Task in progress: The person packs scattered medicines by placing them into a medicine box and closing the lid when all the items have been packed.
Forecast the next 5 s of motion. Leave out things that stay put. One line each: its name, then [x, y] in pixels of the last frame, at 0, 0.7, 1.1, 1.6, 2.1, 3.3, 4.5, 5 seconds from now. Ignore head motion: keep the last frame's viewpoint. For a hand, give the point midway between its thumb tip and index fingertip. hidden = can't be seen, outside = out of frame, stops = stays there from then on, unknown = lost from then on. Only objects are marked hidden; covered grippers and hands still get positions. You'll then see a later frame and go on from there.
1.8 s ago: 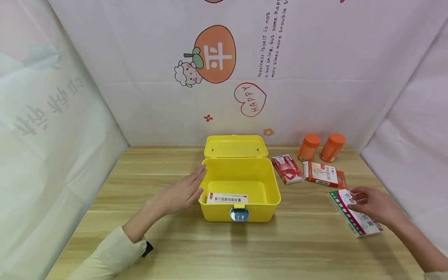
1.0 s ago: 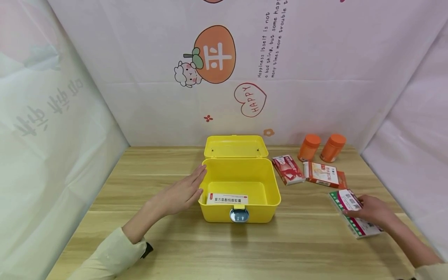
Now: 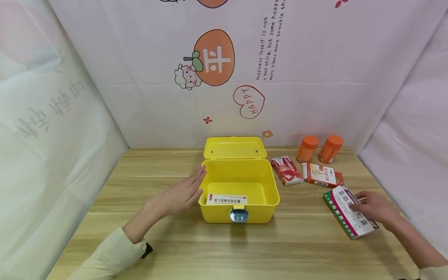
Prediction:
white, green and magenta medicine carton: [351, 212] [348, 208] [341, 204] [334, 202] [325, 198] [291, 190] [265, 179] [255, 178]
right hand: [357, 202] [356, 199] [350, 195] [343, 192] [334, 190] [294, 182] [267, 173] [258, 171]

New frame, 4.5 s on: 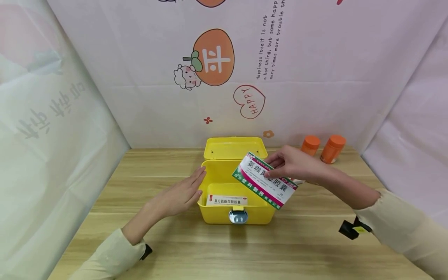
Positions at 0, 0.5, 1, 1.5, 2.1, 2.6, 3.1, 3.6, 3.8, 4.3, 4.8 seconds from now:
white, green and magenta medicine carton: [265, 180] [255, 179] [242, 181] [235, 182] [229, 184] [226, 193] [224, 193] [223, 196] [223, 197] stops
right hand: [266, 174] [257, 171] [244, 175] [236, 175] [231, 178] [226, 187] [224, 190] [225, 194] [225, 194] [223, 194] [230, 183]

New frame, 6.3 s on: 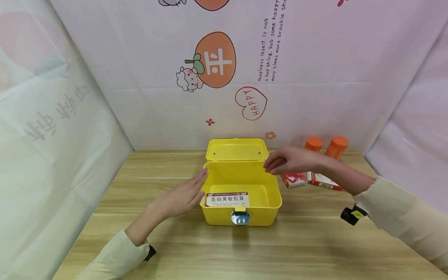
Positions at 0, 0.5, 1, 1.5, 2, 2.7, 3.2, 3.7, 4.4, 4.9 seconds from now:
red and white ibuprofen carton: [293, 177] [293, 177] [293, 177] [293, 177] [290, 171] [289, 170] [288, 168] [289, 168] [291, 168] [293, 168]
right hand: [272, 171] [281, 164] [288, 165] [292, 166] [293, 166] [292, 167] [293, 165] [295, 163] [297, 161] [299, 161]

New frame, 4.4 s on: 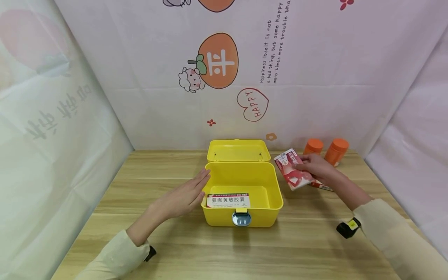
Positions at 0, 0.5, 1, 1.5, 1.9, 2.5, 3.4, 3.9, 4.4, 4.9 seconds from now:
red and white ibuprofen carton: [293, 170] [296, 169] [297, 169] [291, 170] [283, 170] [262, 174] [239, 180] [233, 188] [228, 193] [226, 196]
right hand: [298, 162] [300, 163] [301, 161] [294, 160] [285, 162] [265, 164] [241, 172] [234, 180] [230, 186] [225, 191]

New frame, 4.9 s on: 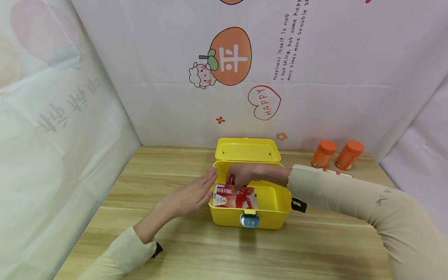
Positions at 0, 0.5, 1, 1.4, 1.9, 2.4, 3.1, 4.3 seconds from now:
right hand: [234, 191] [232, 195] [242, 187] [257, 184] [277, 182] [291, 181] [306, 177] [330, 174]

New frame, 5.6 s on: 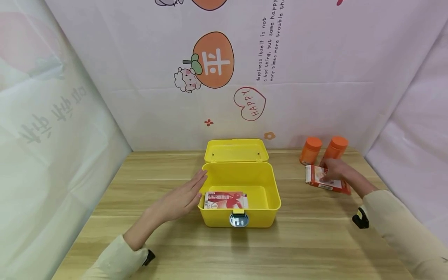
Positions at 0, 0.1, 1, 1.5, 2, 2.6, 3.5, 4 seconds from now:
orange and white bandage box: [327, 180] [328, 179] [332, 181] [336, 186] [326, 188] [315, 188] [298, 188] [278, 193]
right hand: [324, 174] [324, 173] [329, 172] [333, 175] [327, 176] [322, 179] [303, 175] [282, 177]

